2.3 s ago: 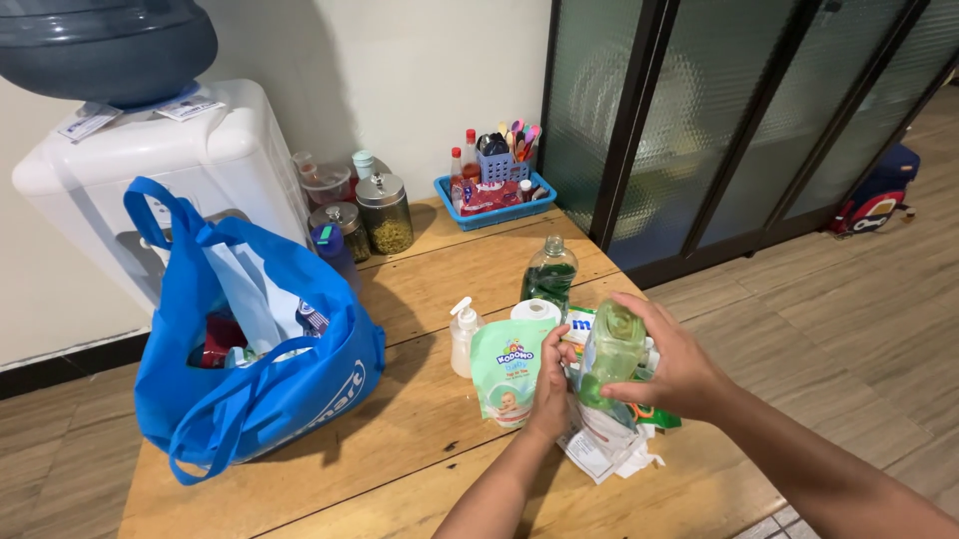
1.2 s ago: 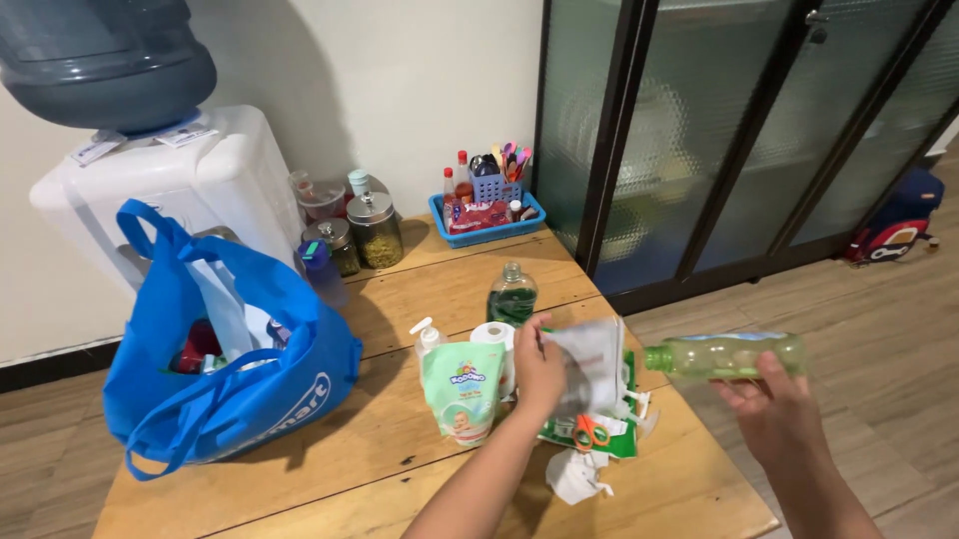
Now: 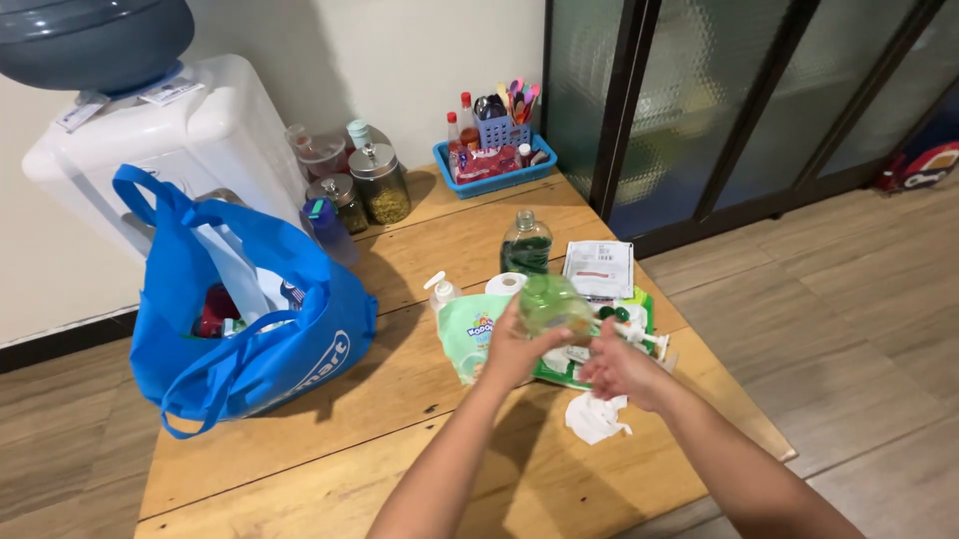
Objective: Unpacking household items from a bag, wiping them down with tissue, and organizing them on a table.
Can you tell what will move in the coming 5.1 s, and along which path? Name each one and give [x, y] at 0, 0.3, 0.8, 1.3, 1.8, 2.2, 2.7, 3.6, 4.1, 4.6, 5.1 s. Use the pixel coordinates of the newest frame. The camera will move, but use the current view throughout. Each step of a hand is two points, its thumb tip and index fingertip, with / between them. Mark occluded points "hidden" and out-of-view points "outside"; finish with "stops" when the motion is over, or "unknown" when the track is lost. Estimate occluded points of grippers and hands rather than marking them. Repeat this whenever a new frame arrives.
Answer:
light green translucent bottle: [554, 311] [487, 325] [435, 323] [399, 349] [401, 378] [402, 375] [407, 366] [408, 379] stops
crumpled white tissue: [596, 418] [580, 424] [510, 370] [347, 367] [327, 368] [397, 345] [455, 357] [534, 375] [467, 374] [439, 371] [441, 368]
mint green Kodomo refill pouch: [470, 335] [470, 335] [470, 335] [470, 335] [470, 335] [470, 335] [470, 335] [483, 342] [376, 278] [275, 297] [272, 306]
left hand: [571, 339]/[547, 282] [503, 354]/[471, 284] [452, 346]/[437, 299] [385, 377]/[400, 315] [438, 400]/[368, 316] [422, 417]/[364, 323] [436, 388]/[353, 346] [481, 343]/[438, 326] [362, 295]/[387, 286] [258, 323]/[279, 303] [264, 321]/[291, 307]
right hand: [615, 314]/[573, 353] [578, 428]/[589, 417] [519, 358]/[525, 371] [425, 329]/[403, 285] [366, 338]/[379, 301] [420, 317]/[402, 315] [478, 331]/[469, 315] [550, 363]/[545, 368] [486, 380]/[484, 367] [463, 369]/[457, 365] [464, 364]/[467, 361]

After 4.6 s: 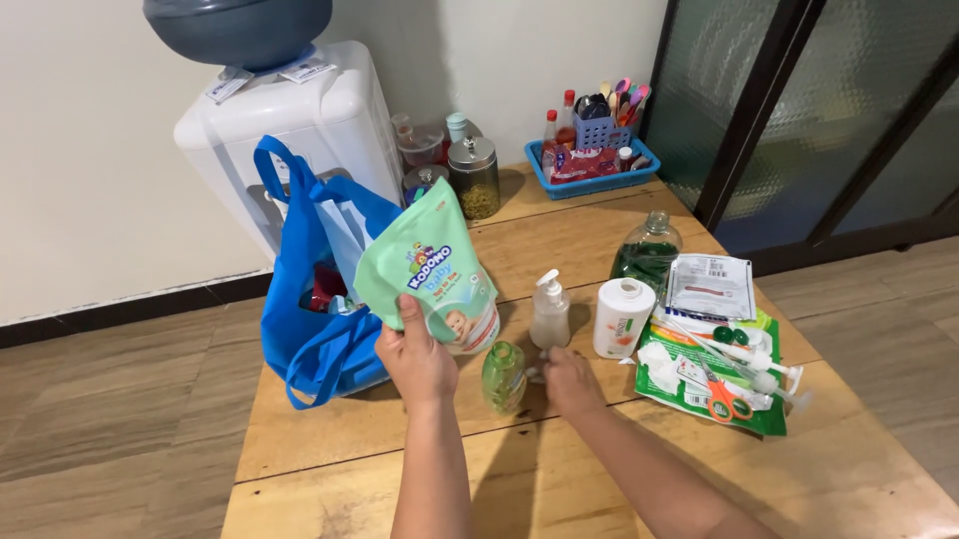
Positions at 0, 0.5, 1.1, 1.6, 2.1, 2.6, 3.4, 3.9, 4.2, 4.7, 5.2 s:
light green translucent bottle: [503, 377] [503, 377] [503, 377] [503, 377] [503, 377] [503, 377] [503, 377] [536, 346] hidden hidden hidden
crumpled white tissue: [538, 370] [536, 368] [534, 344] [528, 332] [539, 352] [552, 376] [579, 379] [603, 382] stops
mint green Kodomo refill pouch: [435, 275] [420, 289] [401, 293] [396, 283] [402, 292] [400, 298] [368, 320] [396, 311] [515, 303] [613, 321] [610, 331]
small white pump bottle: [550, 313] [550, 313] [557, 292] [570, 278] stops
left hand: [400, 300]/[414, 283] [405, 299]/[424, 289] [389, 309]/[408, 294] [387, 306]/[404, 292] [393, 309]/[410, 297] [392, 308]/[410, 298] [369, 315]/[385, 300] [398, 306]/[412, 294] [484, 300]/[498, 311] [562, 283]/[576, 293] [554, 279]/[583, 288]
right hand: [553, 371]/[547, 367] [553, 367]/[555, 364] [549, 338]/[537, 316] [551, 324]/[551, 319] [542, 358]/[541, 353] [569, 376]/[569, 366] [595, 390]/[596, 364] [517, 371]/[557, 329] [589, 367]/[608, 336] [733, 398]/[746, 378] [725, 395]/[730, 386]

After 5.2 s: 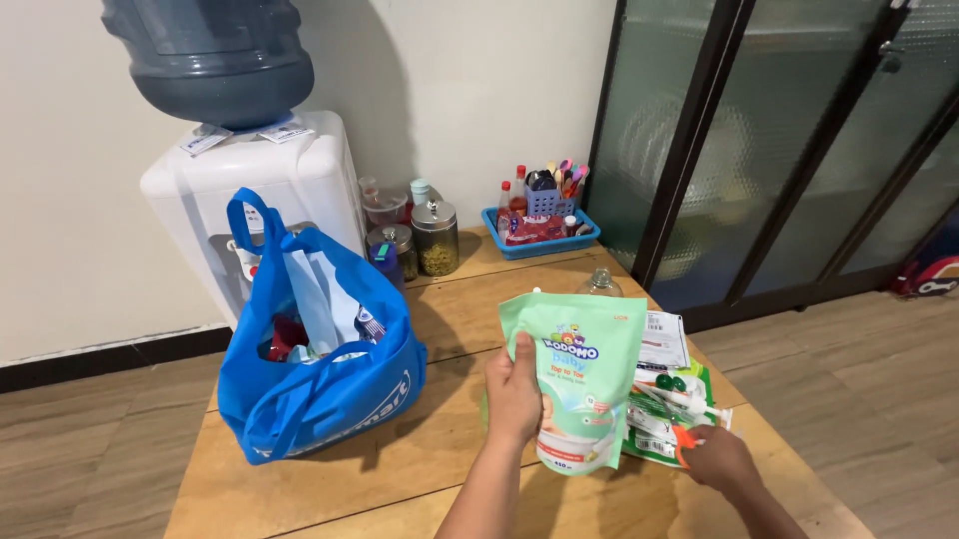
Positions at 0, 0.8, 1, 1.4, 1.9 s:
mint green Kodomo refill pouch: [575, 377] [613, 385] [626, 379] [603, 368] [593, 356]
orange-handled scissors: [682, 439] [690, 306] [665, 299] [667, 289] [730, 268]
left hand: [522, 334]/[549, 343] [552, 344]/[584, 351] [590, 382]/[587, 339] [627, 384]/[612, 351] [610, 375]/[599, 341]
right hand: [683, 449]/[687, 440] [668, 319]/[691, 298] [657, 312]/[669, 284] [661, 297]/[678, 269] [706, 290]/[716, 259]

